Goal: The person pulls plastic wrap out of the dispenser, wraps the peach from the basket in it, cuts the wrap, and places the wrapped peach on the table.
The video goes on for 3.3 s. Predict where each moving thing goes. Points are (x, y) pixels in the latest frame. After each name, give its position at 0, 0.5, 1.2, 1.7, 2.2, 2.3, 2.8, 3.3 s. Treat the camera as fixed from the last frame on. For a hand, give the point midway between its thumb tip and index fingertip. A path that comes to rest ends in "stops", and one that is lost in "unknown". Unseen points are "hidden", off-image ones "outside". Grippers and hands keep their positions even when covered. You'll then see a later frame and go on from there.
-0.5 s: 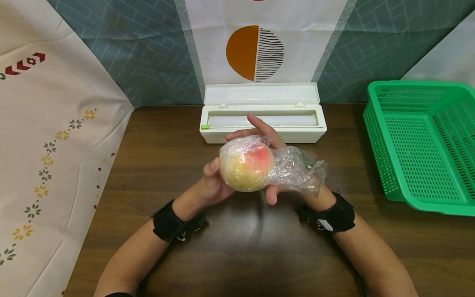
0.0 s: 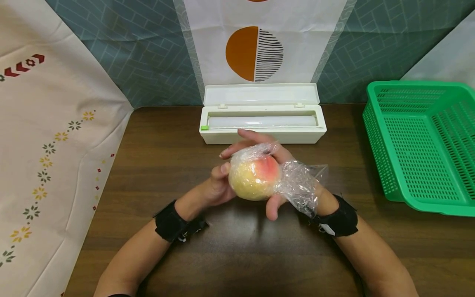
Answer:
plastic-wrapped peach: (254, 173) (255, 173) (258, 171) (260, 170) (260, 165) (259, 164) (257, 164) (255, 162)
right hand: (251, 173) (265, 181) (271, 166) (250, 145) (249, 142) (247, 143) (253, 143) (253, 154)

